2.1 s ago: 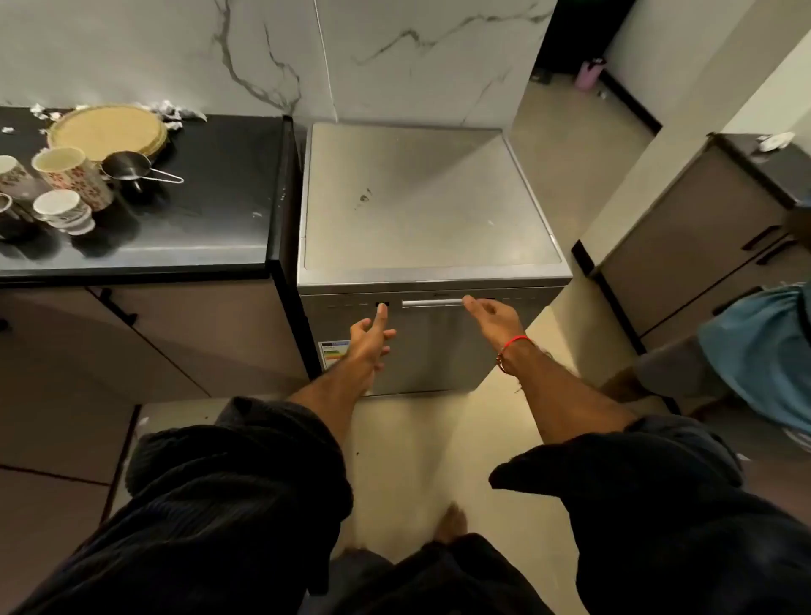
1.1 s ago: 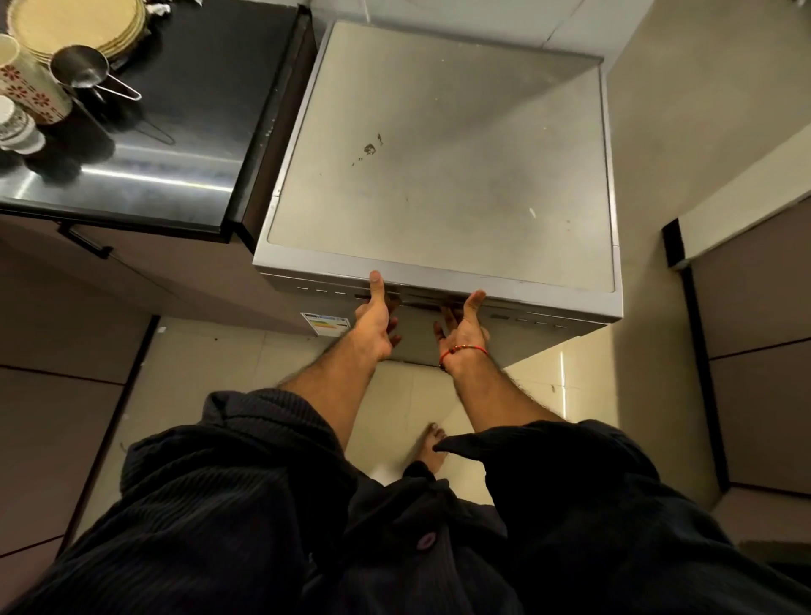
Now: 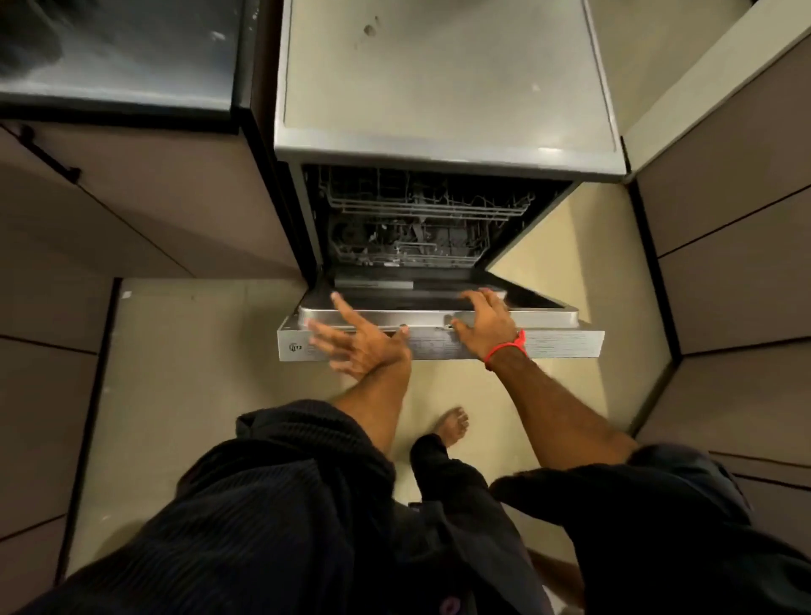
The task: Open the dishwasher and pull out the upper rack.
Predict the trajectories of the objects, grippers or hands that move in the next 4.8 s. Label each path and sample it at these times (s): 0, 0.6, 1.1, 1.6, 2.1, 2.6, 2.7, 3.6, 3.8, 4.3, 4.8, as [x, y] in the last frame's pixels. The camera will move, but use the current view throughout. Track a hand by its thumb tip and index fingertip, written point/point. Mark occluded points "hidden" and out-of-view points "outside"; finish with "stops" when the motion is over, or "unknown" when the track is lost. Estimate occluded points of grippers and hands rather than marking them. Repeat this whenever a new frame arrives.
dishwasher door: [431, 311] [424, 356] [422, 368] [410, 365] [405, 371] stops
upper wire dishwasher rack: [424, 197] [424, 197] [424, 197] [424, 197] [424, 197] [424, 197] [424, 197] [424, 197] [418, 164] [420, 200] [420, 246]
left hand: [412, 322]/[345, 306] [395, 445]/[392, 408] [382, 470]/[388, 431] [378, 487]/[376, 456] [373, 494]/[366, 459] [390, 454]/[387, 423] [395, 434]/[392, 403] [379, 189]/[377, 198] [390, 201]/[387, 210] [394, 260]/[386, 260] [395, 350]/[384, 346]
right hand: [450, 327]/[461, 305] [460, 427]/[447, 407] [451, 456]/[440, 434] [431, 483]/[426, 451] [422, 494]/[417, 461] [427, 445]/[423, 420] [430, 424]/[425, 400] [454, 189]/[435, 199] [441, 198]/[437, 208] [442, 261]/[436, 261] [447, 349]/[452, 347]

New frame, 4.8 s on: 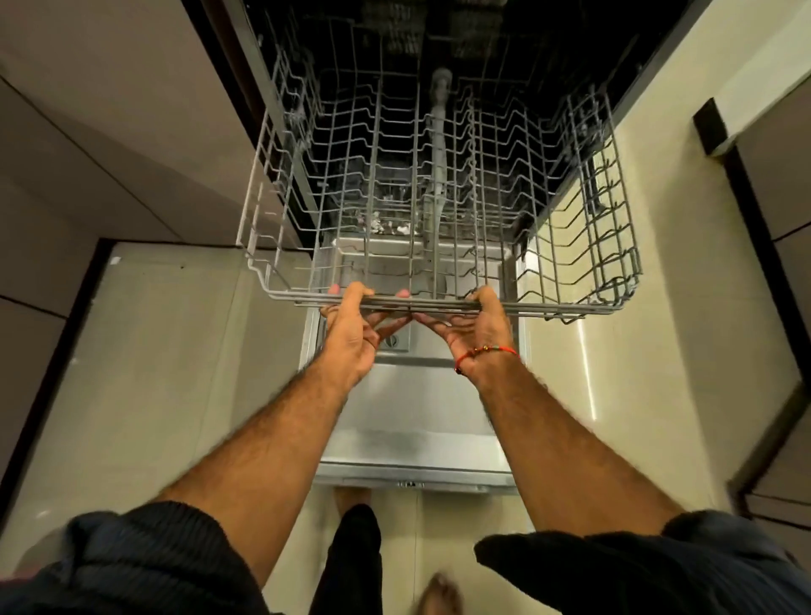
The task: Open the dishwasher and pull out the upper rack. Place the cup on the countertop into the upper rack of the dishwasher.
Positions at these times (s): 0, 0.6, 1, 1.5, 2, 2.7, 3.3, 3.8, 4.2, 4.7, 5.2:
upper wire dishwasher rack: [437, 190] [433, 241] [440, 234] stops
left hand: [374, 295]/[362, 292] [362, 367]/[348, 377] [289, 417]/[289, 424] unknown
right hand: [456, 299]/[466, 301] [453, 379]/[453, 382] [451, 431]/[438, 437] outside unknown

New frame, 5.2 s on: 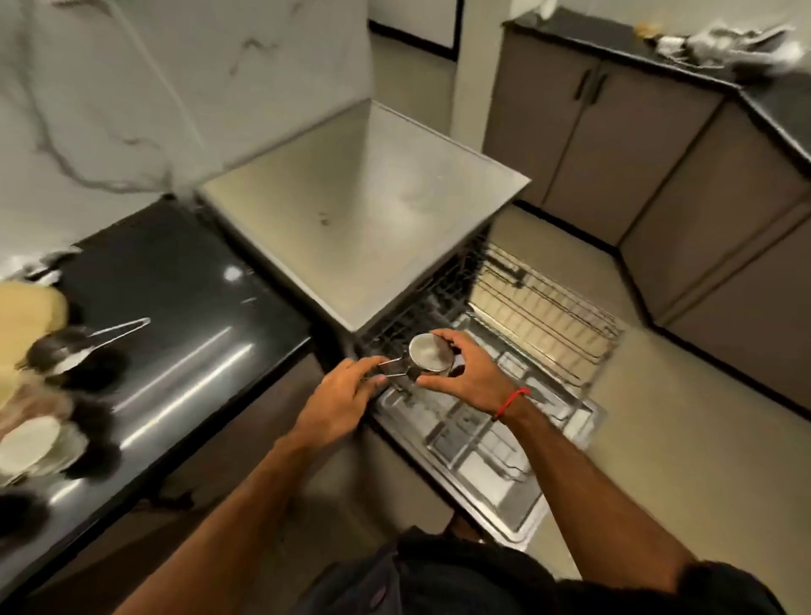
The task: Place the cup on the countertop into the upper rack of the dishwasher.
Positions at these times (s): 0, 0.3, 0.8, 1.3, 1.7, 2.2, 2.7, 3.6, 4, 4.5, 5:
small steel measuring cup with wire handle: [430, 356] [537, 330] [549, 335] [547, 351] stops
small white cup: [38, 448] [38, 448] [38, 448] [38, 448] [38, 448] [38, 448] [38, 448] [106, 420] [371, 360] [485, 366] [486, 380]
left hand: [387, 377]/[392, 359] [484, 334]/[476, 311] [508, 322]/[503, 306] [516, 337]/[507, 318] [497, 326]/[497, 306] [390, 321]/[392, 305] [166, 433]/[151, 410] [87, 403]/[91, 408] [362, 324]/[369, 356] [459, 351]/[457, 355] [475, 357]/[472, 364]
right hand: [424, 380]/[437, 335] [529, 341]/[552, 315] [537, 341]/[564, 322] [542, 354]/[559, 342] [540, 350]/[551, 338] [427, 306]/[418, 300] [200, 371]/[187, 372] [129, 448]/[115, 387] [364, 381]/[374, 335] [479, 377]/[489, 353] [485, 390]/[491, 368]

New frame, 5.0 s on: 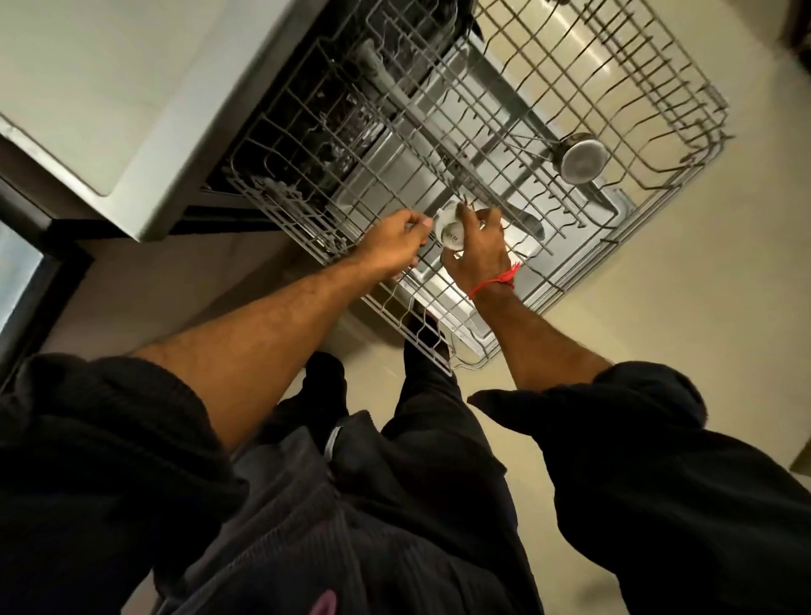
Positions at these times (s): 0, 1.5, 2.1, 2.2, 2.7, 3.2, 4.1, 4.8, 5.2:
small steel cup: outside outside outside outside outside [396, 216] [427, 188] [424, 196] [424, 196]
left hand: [429, 218]/[427, 219] outside outside outside outside [351, 210]/[365, 190] [372, 202]/[380, 189] [287, 242]/[299, 222] outside
right hand: [450, 249]/[465, 209] outside outside outside outside [384, 251]/[414, 183] [410, 209]/[446, 169] [388, 218]/[390, 194] outside

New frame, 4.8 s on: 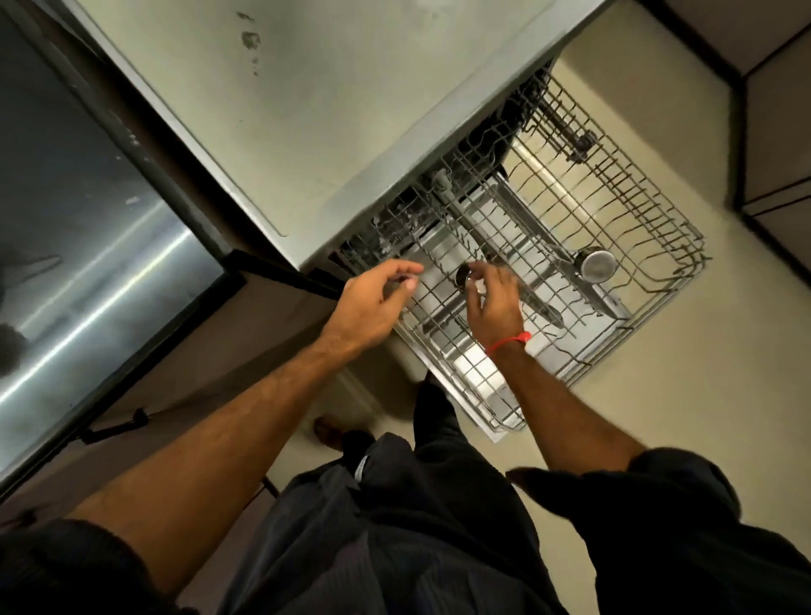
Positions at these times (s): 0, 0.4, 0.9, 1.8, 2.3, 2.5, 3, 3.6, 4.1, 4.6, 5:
cream mug with red flowers: outside outside outside outside [277, 415] [374, 400] [468, 335] [462, 337] [450, 348] stops
left hand: [406, 284]/[414, 272] [122, 345]/[132, 321] outside outside [241, 381]/[269, 381] [352, 360]/[360, 366] [456, 323]/[456, 319] [437, 326]/[444, 316] [338, 352]/[353, 335] outside outside
right hand: [465, 282]/[467, 266] [192, 318]/[171, 298] outside outside [269, 467]/[284, 399] [353, 444]/[385, 384] [442, 351]/[480, 319] [451, 364]/[480, 315] [441, 339]/[442, 307] outside outside

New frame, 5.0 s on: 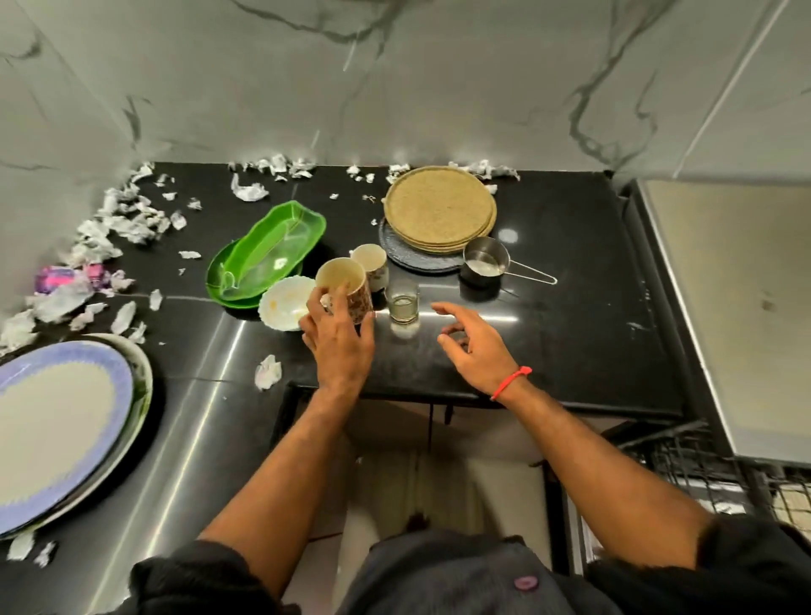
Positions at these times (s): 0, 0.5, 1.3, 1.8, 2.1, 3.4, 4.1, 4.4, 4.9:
cream mug with red flowers: [343, 289] [343, 300] [713, 470] outside [785, 558] outside hidden hidden hidden
large steel measuring cup with wire handle: [485, 260] [485, 260] [485, 260] [485, 260] [485, 260] [485, 260] [485, 260] [488, 259] [566, 305]
left hand: [368, 316]/[352, 295] [330, 305]/[331, 296] [695, 409]/[681, 448] [792, 554]/[764, 541] [751, 550]/[726, 538] [662, 431]/[674, 417] [424, 306]/[426, 286] [433, 299]/[437, 280] [578, 292]/[566, 275]
right hand: [441, 338]/[431, 309] [451, 351]/[442, 315] [649, 487]/[719, 438] [791, 565]/outside [739, 562]/[790, 554] [723, 468]/[710, 457] [507, 299]/[508, 262] [521, 283]/[523, 266] [604, 342]/[587, 345]

